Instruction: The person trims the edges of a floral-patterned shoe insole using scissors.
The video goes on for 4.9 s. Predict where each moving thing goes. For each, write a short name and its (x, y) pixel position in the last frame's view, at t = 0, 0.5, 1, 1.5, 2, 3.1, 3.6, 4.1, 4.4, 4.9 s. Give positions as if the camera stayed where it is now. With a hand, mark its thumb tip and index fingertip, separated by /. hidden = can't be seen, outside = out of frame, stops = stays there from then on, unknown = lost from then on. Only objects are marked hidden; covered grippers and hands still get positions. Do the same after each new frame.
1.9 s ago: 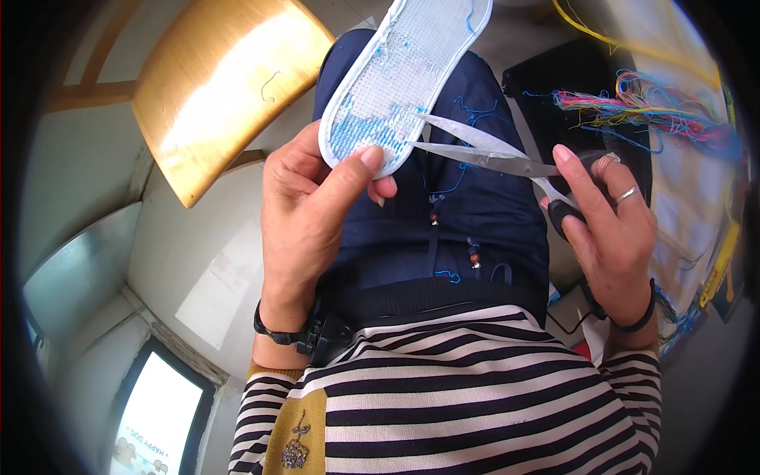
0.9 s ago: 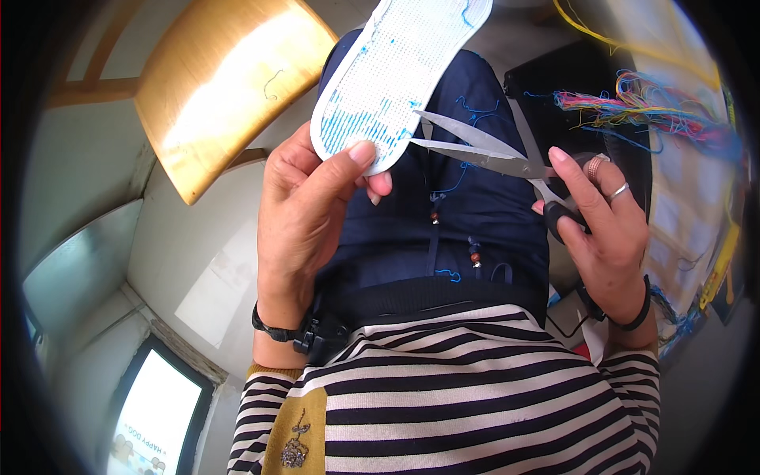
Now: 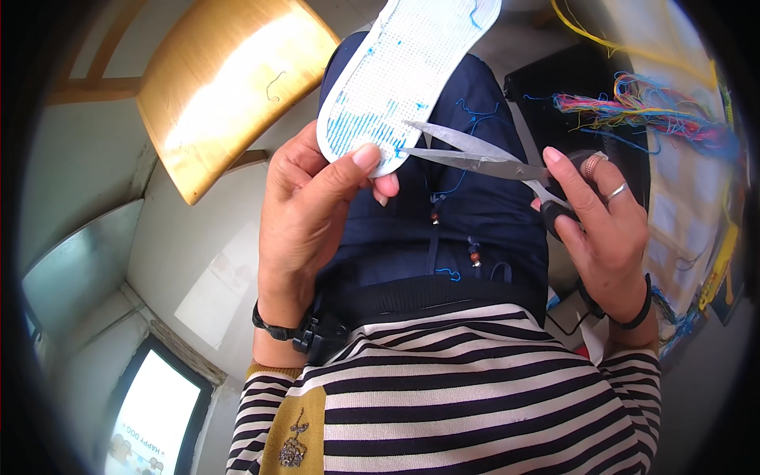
blue floral embroidered insole: (411, 59) (422, 72) (412, 151) (440, 137) (474, 115) (438, 69) (428, 60) (423, 55) (418, 48) (386, 42)
black-handled scissors: (517, 170) (560, 82) (407, 113) (422, 65) (500, 154) (500, 145) (485, 151) (484, 153) (486, 150) (462, 137)
left hand: (368, 146)/(380, 124) (381, 144)/(374, 90) (359, 141)/(412, 146) (368, 149)/(369, 132) (360, 140)/(371, 119) (367, 138)/(368, 120) (373, 140)/(371, 119) (367, 135)/(372, 116) (346, 126)/(368, 115) (341, 124)/(355, 111)
right hand: (567, 215)/(552, 156) (531, 158)/(554, 84) (461, 147)/(440, 110) (471, 111)/(456, 65) (540, 207)/(532, 149) (542, 204)/(532, 142) (538, 210)/(523, 149) (538, 211)/(523, 150) (545, 203)/(524, 145) (522, 187)/(495, 128)

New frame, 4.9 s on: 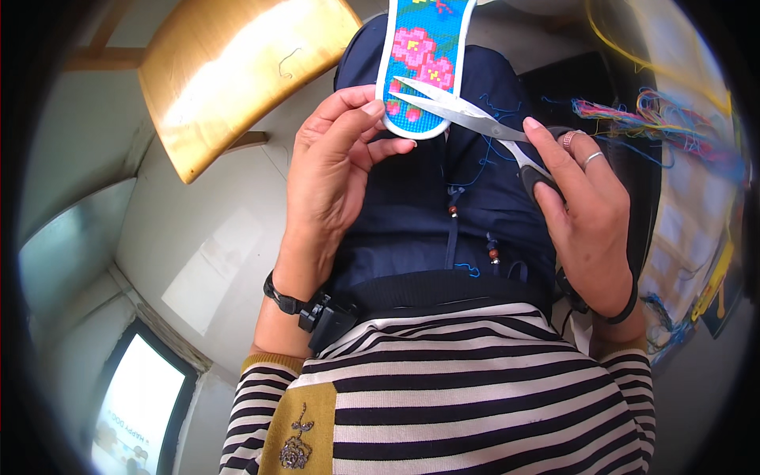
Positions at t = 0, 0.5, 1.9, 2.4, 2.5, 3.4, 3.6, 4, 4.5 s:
blue floral embroidered insole: (427, 24) (418, 19) (385, 13) (379, 6) (380, 5) (387, 7) (387, 8) (394, 11) (431, 35)
black-handled scissors: (494, 129) (492, 127) (473, 122) (476, 119) (476, 118) (482, 118) (482, 119) (479, 124) (496, 131)
left hand: (371, 101)/(385, 90) (367, 101)/(378, 89) (362, 93)/(368, 81) (355, 90)/(365, 79) (353, 89)/(363, 78) (355, 93)/(362, 80) (355, 96)/(361, 81) (356, 96)/(363, 84) (365, 108)/(374, 93)
right hand: (547, 185)/(532, 124) (552, 174)/(534, 124) (527, 168)/(511, 121) (533, 161)/(515, 115) (531, 161)/(513, 115) (542, 163)/(524, 115) (542, 163)/(522, 115) (534, 163)/(520, 120) (548, 163)/(535, 123)

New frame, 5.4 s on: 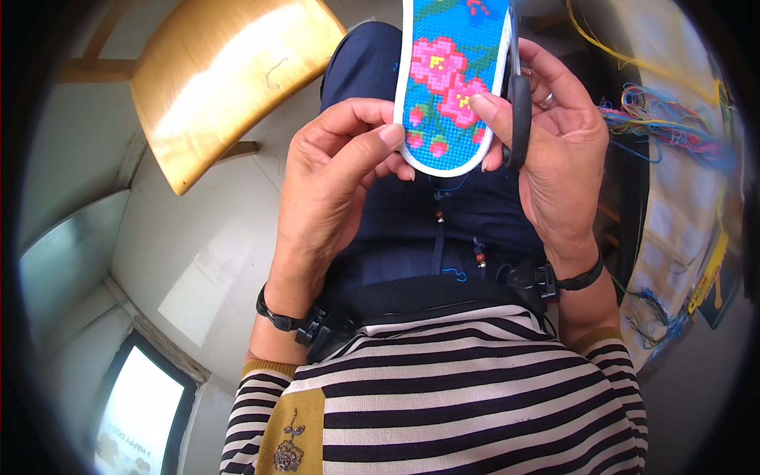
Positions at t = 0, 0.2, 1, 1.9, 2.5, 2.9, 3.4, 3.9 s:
blue floral embroidered insole: (456, 36) (452, 41) (374, 28) (370, 29) (367, 29) (394, 47) (390, 39) (403, 24)
black-handled scissors: (514, 47) (512, 50) (496, 107) (500, 135) (493, 139) (496, 148) (489, 156) (553, 61)
left hand: (397, 127)/(408, 117) (393, 130)/(404, 115) (366, 108)/(370, 102) unknown
right hand: (478, 97)/(498, 40) (478, 100)/(499, 43) (540, 163)/(532, 106) (548, 191)/(540, 133) (541, 185)/(531, 134) (556, 172)/(538, 140) (536, 188)/(524, 154) (518, 136)/(530, 86)

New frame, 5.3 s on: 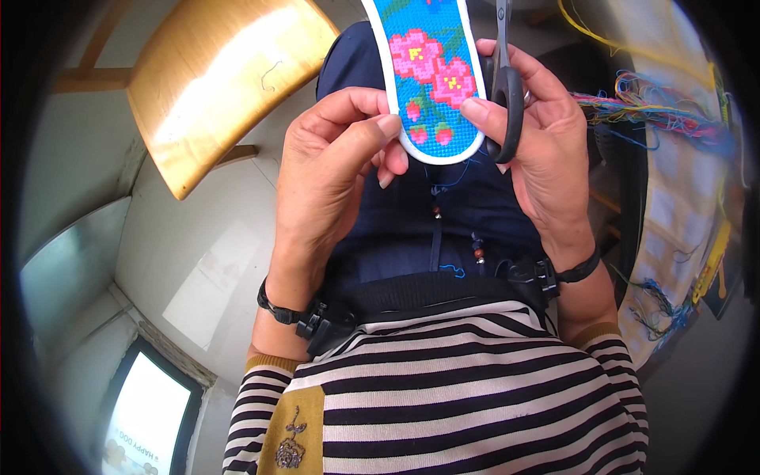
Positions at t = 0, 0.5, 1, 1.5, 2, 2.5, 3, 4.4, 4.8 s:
blue floral embroidered insole: (422, 28) (419, 29) (434, 24) (421, 16) (404, 9) (400, 7) (397, 11) (349, 69) (392, 74)
black-handled scissors: (502, 30) (504, 29) (519, 30) (576, 38) (496, 194) (505, 192) (510, 155) (440, 149) (468, 171)
left hand: (392, 111)/(402, 106) (395, 108)/(401, 109) (400, 105)/(412, 108) (397, 101)/(405, 104) (379, 95)/(390, 88) (375, 96)/(388, 87) (377, 97)/(387, 89) (351, 119)/(354, 127) (390, 130)/(388, 134)
right hand: (465, 105)/(473, 50) (465, 104)/(495, 32) (479, 102)/(498, 43) (568, 105)/(534, 67) (576, 246)/(487, 230) (558, 254)/(493, 221) (543, 217)/(543, 171) (492, 186)/(475, 152) (504, 217)/(492, 178)

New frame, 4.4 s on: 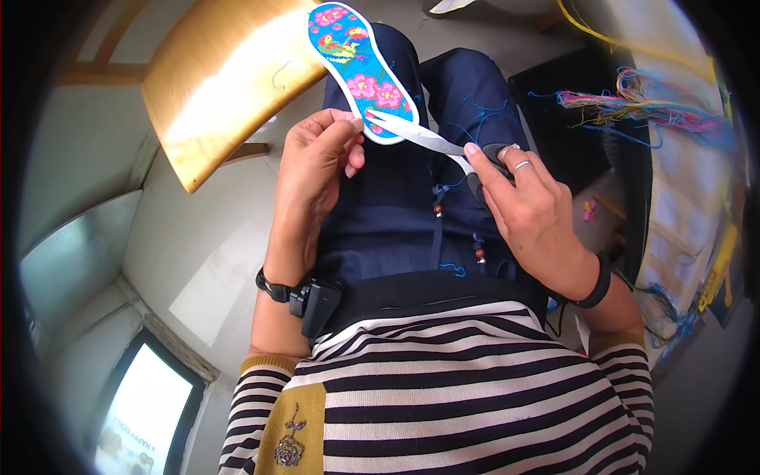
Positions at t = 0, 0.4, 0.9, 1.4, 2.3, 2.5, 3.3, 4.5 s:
blue floral embroidered insole: (357, 68) (399, 73) (421, 83) (428, 79) (429, 84) (430, 83) (424, 75) (429, 76)
black-handled scissors: (444, 146) (472, 169) (475, 182) (475, 177) (484, 176) (484, 176) (473, 170) (483, 169)
left hand: (359, 115)/(362, 123) (397, 127)/(395, 131) (400, 130)/(402, 136) (403, 115)/(406, 131) (409, 126)/(415, 131) (409, 126)/(416, 131) (399, 114)/(409, 123) (407, 119)/(416, 121)
right hand: (496, 183)/(479, 148) (508, 215)/(496, 175) (514, 228)/(504, 185) (504, 223)/(499, 181) (517, 221)/(510, 176) (516, 222)/(509, 176) (503, 215)/(497, 170) (513, 217)/(507, 170)

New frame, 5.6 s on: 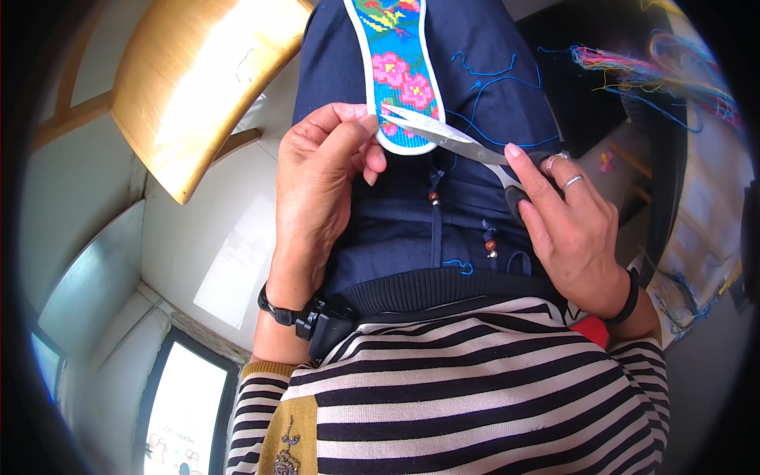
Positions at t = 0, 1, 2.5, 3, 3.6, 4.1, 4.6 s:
blue floral embroidered insole: (393, 45) (377, 31) (376, 24) (401, 37) (424, 45) (455, 36) outside
black-handled scissors: (481, 153) (483, 145) (490, 148) (490, 151) (494, 55) (512, 55) (560, 12)
left hand: (368, 113)/(379, 116) (363, 108)/(375, 111) (364, 107)/(374, 112) (367, 118)/(375, 119) (382, 153)/(382, 150) (426, 188)/(361, 116) (392, 128)/(407, 92)
right hand: (532, 199)/(513, 151) (533, 193)/(514, 144) (539, 191)/(524, 148) (546, 183)/(528, 146) (478, 111)/(482, 70) (467, 81)/(465, 33) (510, 82)/(533, 22)

